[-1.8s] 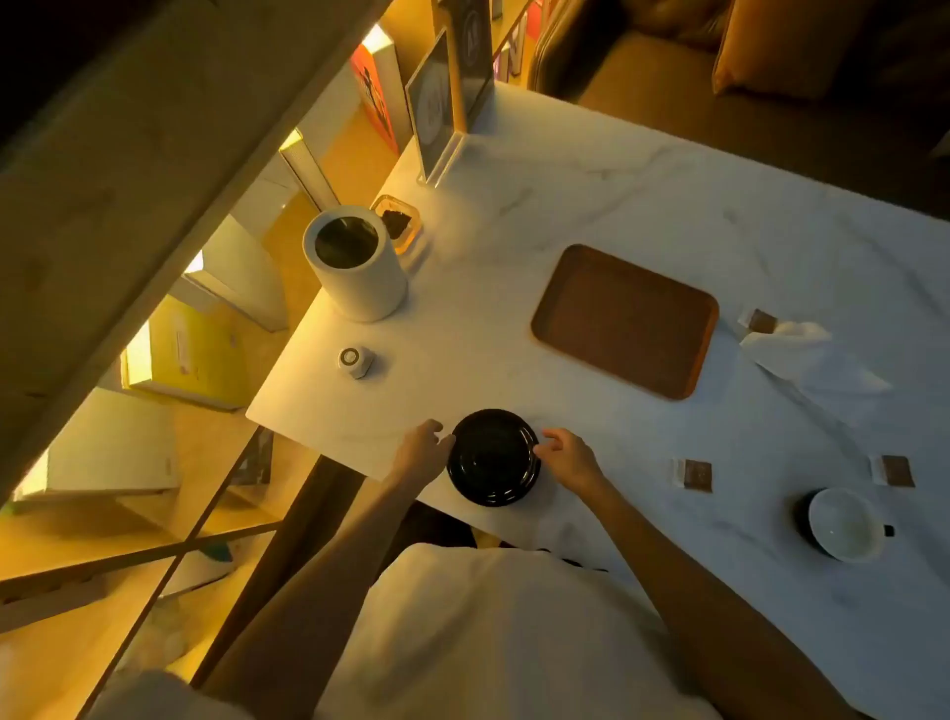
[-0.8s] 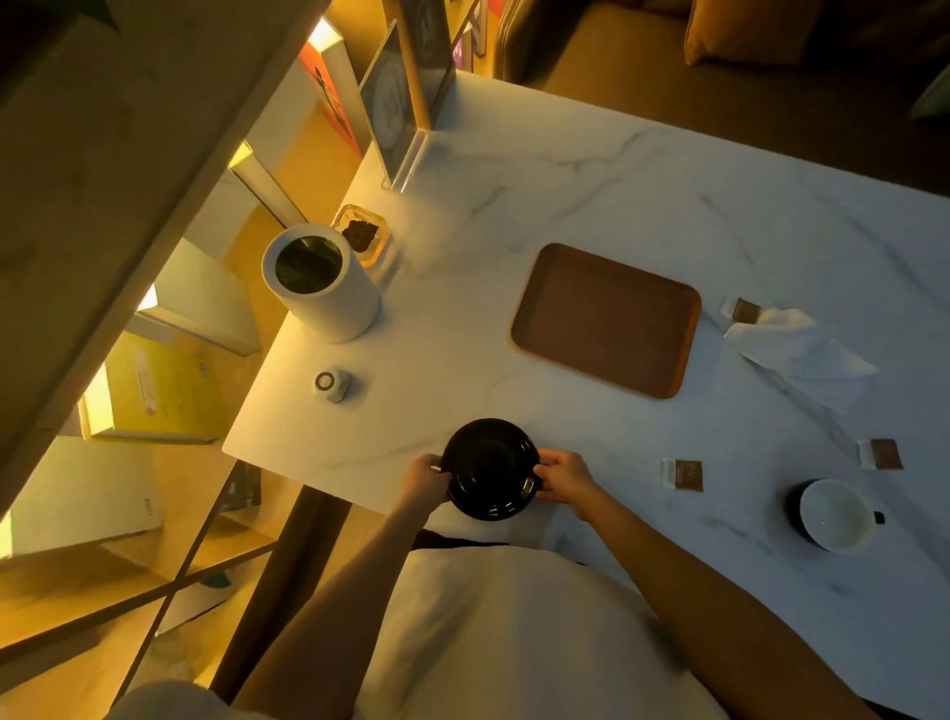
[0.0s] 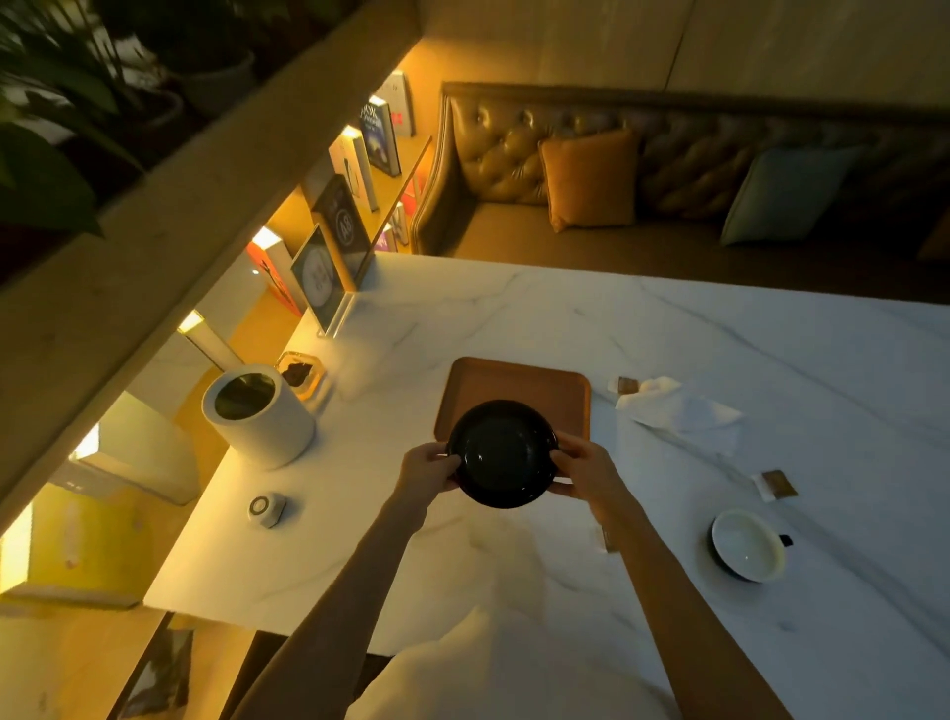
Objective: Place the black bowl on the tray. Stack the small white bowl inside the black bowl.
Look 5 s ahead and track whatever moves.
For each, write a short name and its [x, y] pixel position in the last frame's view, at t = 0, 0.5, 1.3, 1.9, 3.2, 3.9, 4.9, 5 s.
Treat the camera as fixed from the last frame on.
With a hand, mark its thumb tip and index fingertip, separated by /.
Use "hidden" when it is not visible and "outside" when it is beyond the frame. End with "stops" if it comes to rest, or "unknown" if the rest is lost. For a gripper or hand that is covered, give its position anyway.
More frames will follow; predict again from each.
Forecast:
black bowl: [503, 453] [505, 425] [479, 400] [471, 390] [478, 401] stops
left hand: [457, 466]/[463, 454] [457, 433]/[466, 422] [439, 406]/[449, 408] [441, 394]/[446, 394] [438, 395]/[440, 395] [440, 394]/[442, 396] [555, 485]/[551, 482] [577, 502]/[574, 500]
right hand: [548, 450]/[539, 436] [554, 434]/[544, 415] [519, 410]/[509, 401] [503, 396]/[505, 391] [514, 407]/[514, 404] [513, 404]/[512, 403] [664, 527]/[663, 515] [686, 550]/[686, 539]

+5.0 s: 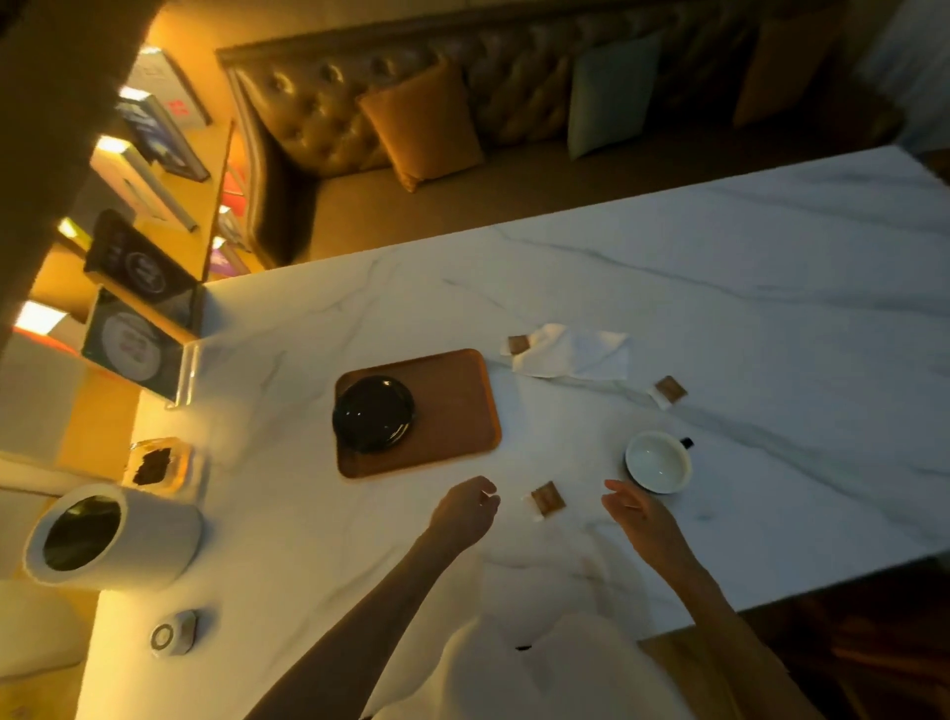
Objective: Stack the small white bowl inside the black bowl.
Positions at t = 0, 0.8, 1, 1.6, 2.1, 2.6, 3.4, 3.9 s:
small white bowl with black handle: [658, 462] [657, 462] [657, 467] [568, 451] [418, 498] [403, 527] [372, 422] [370, 408]
left hand: [495, 494]/[493, 489] [629, 455]/[618, 439] [635, 457]/[627, 430] [553, 452]/[546, 428] [405, 515]/[392, 488] [388, 556]/[366, 530] [354, 439]/[343, 418] [354, 422]/[341, 404]
right hand: [603, 499]/[602, 486] [674, 482]/[695, 474] [669, 485]/[693, 469] [586, 464]/[591, 432] [434, 491]/[432, 468] [417, 527]/[423, 490] [381, 435]/[379, 400] [374, 418]/[377, 387]

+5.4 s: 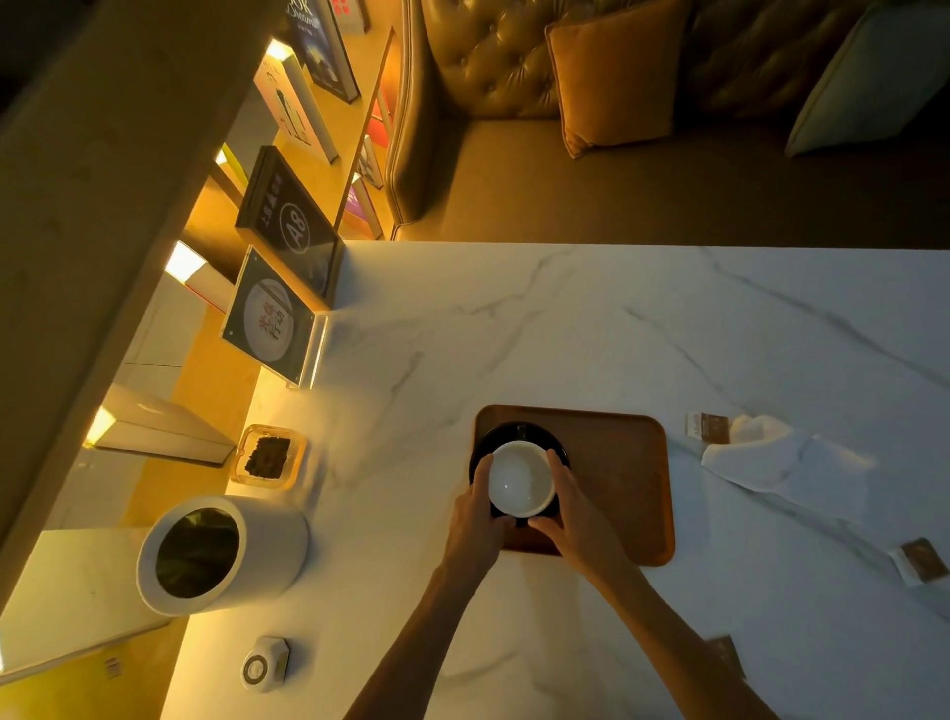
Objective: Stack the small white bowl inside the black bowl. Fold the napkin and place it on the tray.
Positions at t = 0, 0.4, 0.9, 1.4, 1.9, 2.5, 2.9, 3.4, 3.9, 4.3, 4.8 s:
left hand: [515, 521]/[496, 457] [517, 519]/[496, 456] [514, 517]/[493, 453] [514, 515]/[489, 452] [515, 515]/[489, 454] [512, 519]/[486, 455] [501, 529]/[475, 467] [498, 629]/[477, 593] [599, 674]/[584, 643] [701, 606]/[679, 573] [764, 474]/[748, 460]
right hand: [526, 517]/[553, 451] [528, 515]/[552, 447] [528, 513]/[552, 446] [528, 511]/[553, 445] [529, 511]/[554, 443] [528, 514]/[556, 447] [548, 514]/[565, 458] [648, 642]/[655, 590] outside/[758, 719] [894, 710]/[895, 666] [935, 482]/[918, 484]

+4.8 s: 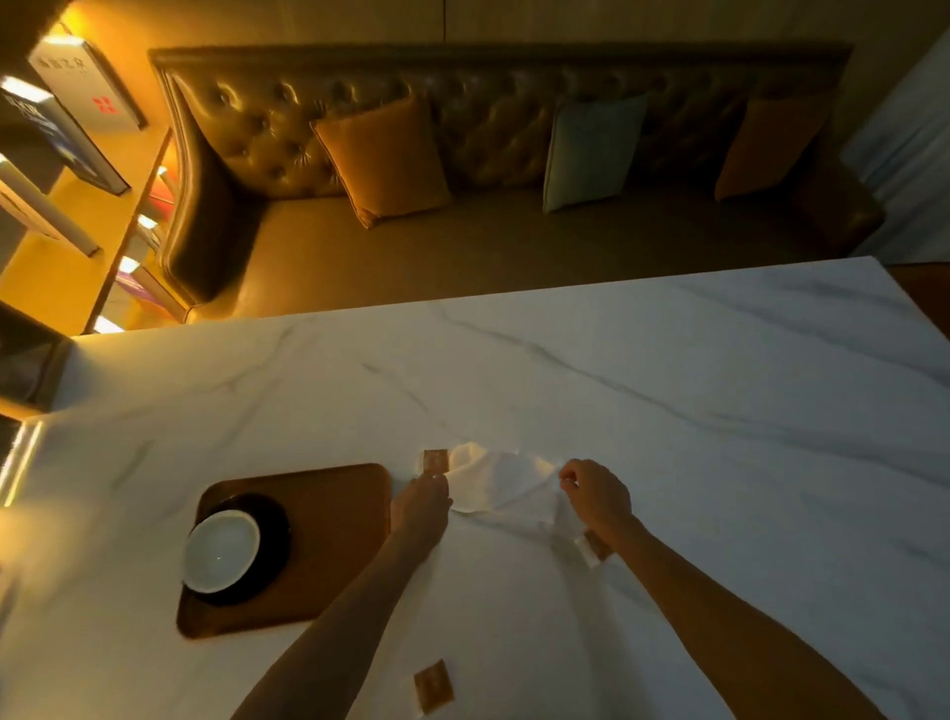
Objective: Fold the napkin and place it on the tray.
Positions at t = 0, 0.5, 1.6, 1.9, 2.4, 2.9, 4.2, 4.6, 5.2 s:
white napkin: [503, 482] [497, 496] [222, 573] outside outside outside outside outside outside
left hand: [449, 497]/[443, 487] [443, 511]/[447, 498] outside outside outside outside outside outside outside
right hand: [568, 476]/[564, 479] [546, 476]/[541, 471] [269, 517]/[265, 536] outside outside outside outside outside outside

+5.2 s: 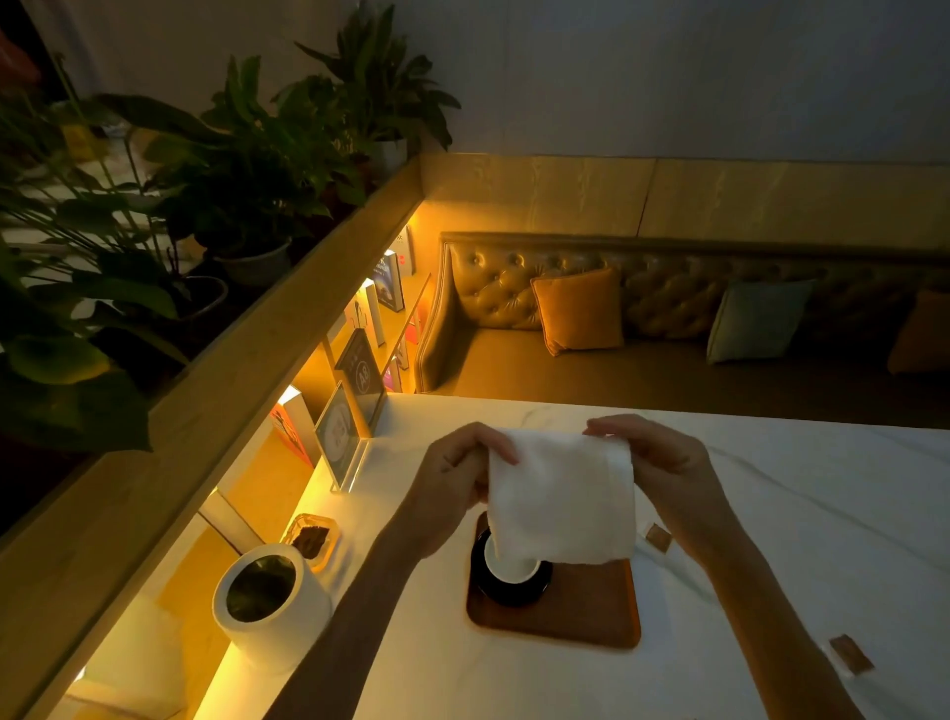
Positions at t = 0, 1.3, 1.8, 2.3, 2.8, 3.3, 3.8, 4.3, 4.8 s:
white napkin: [561, 496] [562, 505] [573, 510] [604, 530] [619, 552] [616, 573] [598, 603] [592, 615] [590, 611]
left hand: [486, 442]/[516, 450] [540, 527]/[534, 462] [534, 495]/[546, 463] [541, 513]/[579, 526] [589, 541]/[580, 520] [588, 562]/[576, 550] [570, 588]/[563, 582] [562, 605]/[551, 599] [574, 632]/[564, 594]
right hand: [611, 456]/[592, 429] [601, 503]/[583, 482] [615, 512]/[603, 480] [650, 527]/[642, 519] [695, 529]/[656, 506] [652, 562]/[648, 547] [633, 598]/[638, 591] [626, 603]/[631, 600] [618, 615]/[626, 596]

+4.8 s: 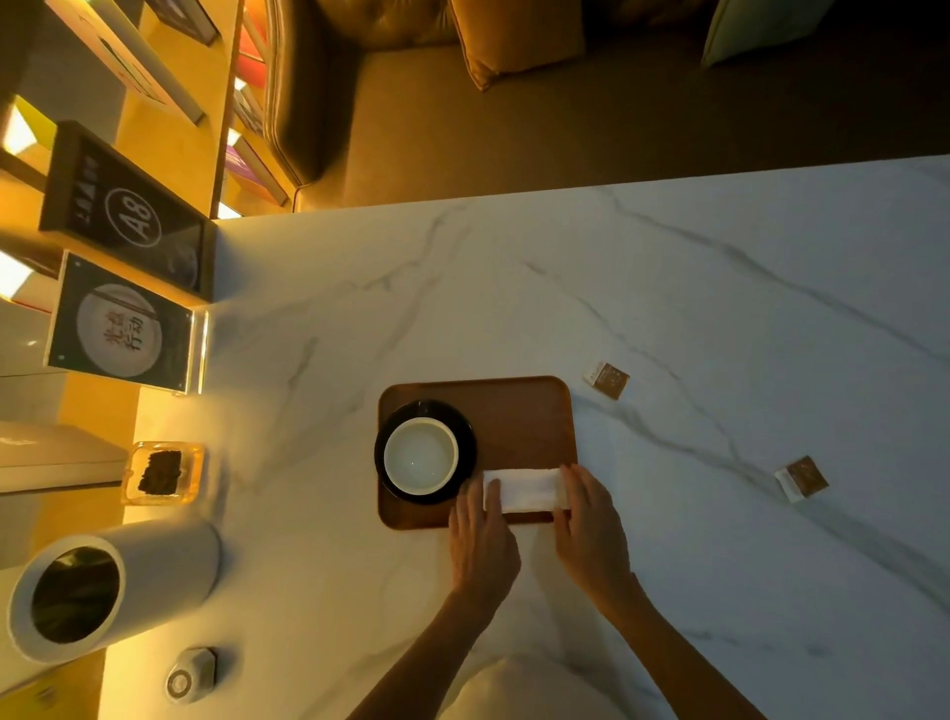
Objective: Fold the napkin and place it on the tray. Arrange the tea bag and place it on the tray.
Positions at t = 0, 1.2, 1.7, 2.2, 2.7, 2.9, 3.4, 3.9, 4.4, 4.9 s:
brown tea bag: [623, 599] [623, 599] [623, 599] [623, 599] [632, 607] [635, 620] [620, 576] [586, 455] [580, 417] [616, 423]
brown tea bag: [609, 380] [609, 380] [609, 380] [609, 380] [609, 380] [609, 380] [609, 380] [609, 380] [602, 376] [643, 406]
left hand: [503, 526]/[492, 482] [524, 555]/[504, 496] [495, 628]/[484, 584] [591, 613]/[583, 597] [607, 610]/[604, 586] [618, 609]/[611, 590] [627, 553]/[633, 540] [599, 441]/[596, 437] [598, 407]/[592, 398] [599, 397]/[625, 397]
right hand: [555, 502]/[566, 473] [537, 534]/[550, 505] [649, 647]/[655, 615] [676, 620]/[672, 624] [635, 596]/[640, 585] [637, 621]/[649, 609] [639, 593]/[629, 588] [652, 430]/[647, 433] [604, 377]/[614, 366] [652, 400]/[658, 394]

